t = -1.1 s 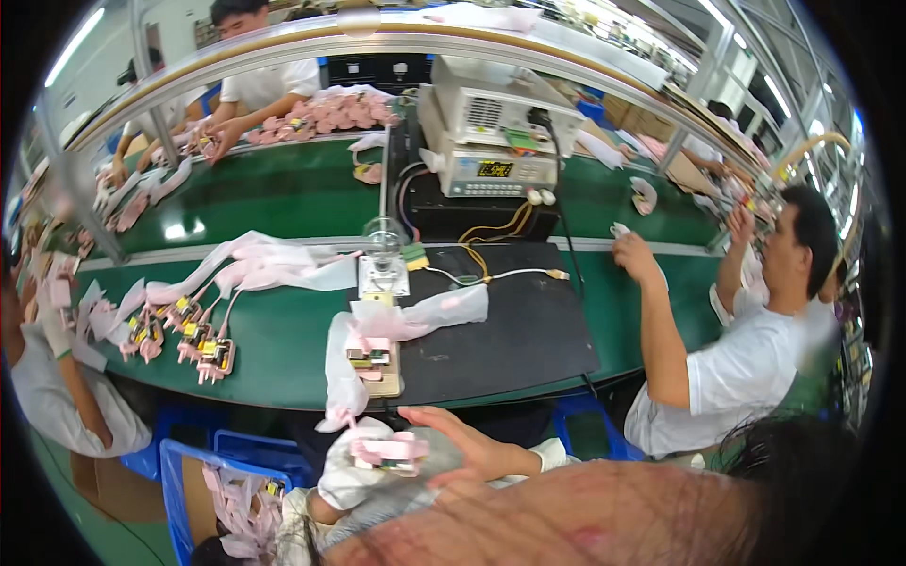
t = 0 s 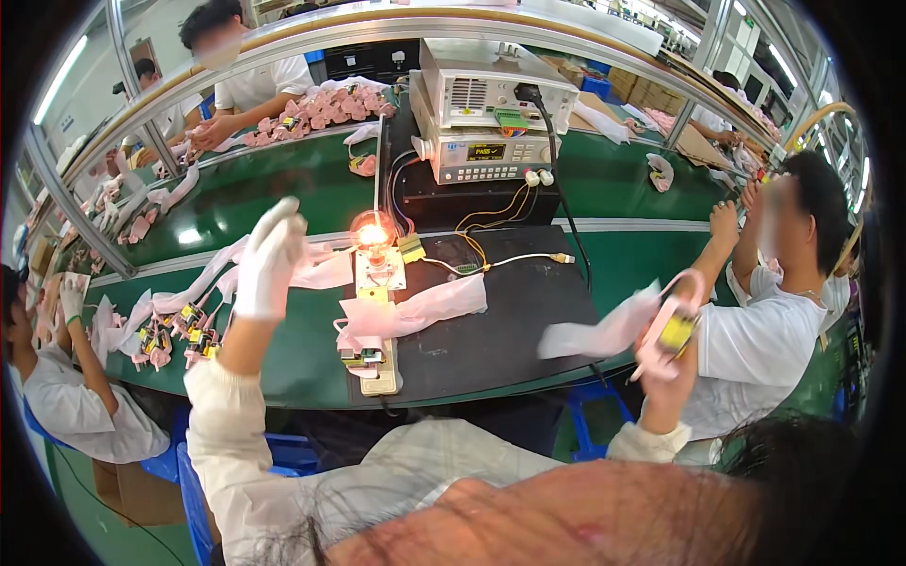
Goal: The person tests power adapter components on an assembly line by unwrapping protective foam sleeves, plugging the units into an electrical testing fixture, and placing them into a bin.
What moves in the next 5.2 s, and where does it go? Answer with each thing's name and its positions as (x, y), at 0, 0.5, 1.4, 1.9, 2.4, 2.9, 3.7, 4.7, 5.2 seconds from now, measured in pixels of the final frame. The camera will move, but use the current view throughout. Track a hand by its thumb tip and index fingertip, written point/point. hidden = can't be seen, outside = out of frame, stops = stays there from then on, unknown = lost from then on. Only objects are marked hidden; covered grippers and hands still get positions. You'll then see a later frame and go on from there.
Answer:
pink power adapter with foam-sleeved cord: (671, 334) (621, 265) (598, 261) (609, 277) (609, 277) (609, 277) hidden hidden hidden
pink power adapter with foam-sleeved cord: (364, 166) (364, 166) (316, 149) (189, 218) (202, 510) (403, 420) (329, 408) (362, 294) (357, 297)
left hand: (291, 232)/(296, 212) (357, 178)/(332, 166) (309, 154)/(308, 141) (196, 236)/(198, 193) (299, 464)/(282, 381) (398, 458)/(399, 403) (342, 424)/(343, 396) (358, 311)/(358, 291) (354, 319)/(351, 295)
right hand: (692, 325)/(679, 295) (644, 265)/(633, 257) (618, 270)/(612, 264) (569, 325)/(559, 324) (369, 468)/(354, 417) (442, 442)/(418, 413) (405, 390)/(386, 360) (470, 324)/(457, 329) (495, 323)/(488, 345)

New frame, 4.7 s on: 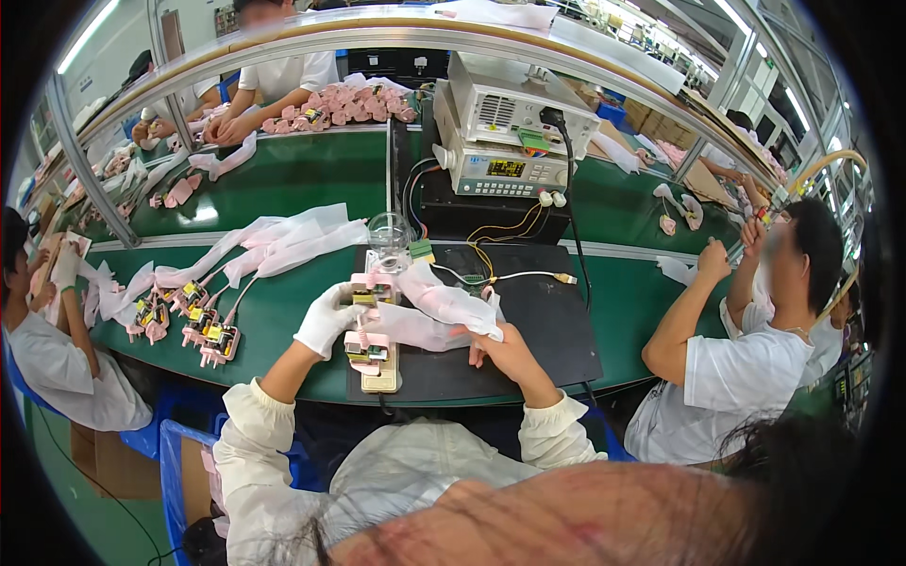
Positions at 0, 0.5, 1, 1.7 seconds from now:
left hand: (366, 307)/(368, 287) (360, 314)/(359, 290) (353, 366)/(356, 337) (364, 364)/(362, 344)
right hand: (474, 330)/(460, 334) (500, 330)/(490, 351) (497, 290)/(492, 290) (491, 292)/(490, 282)

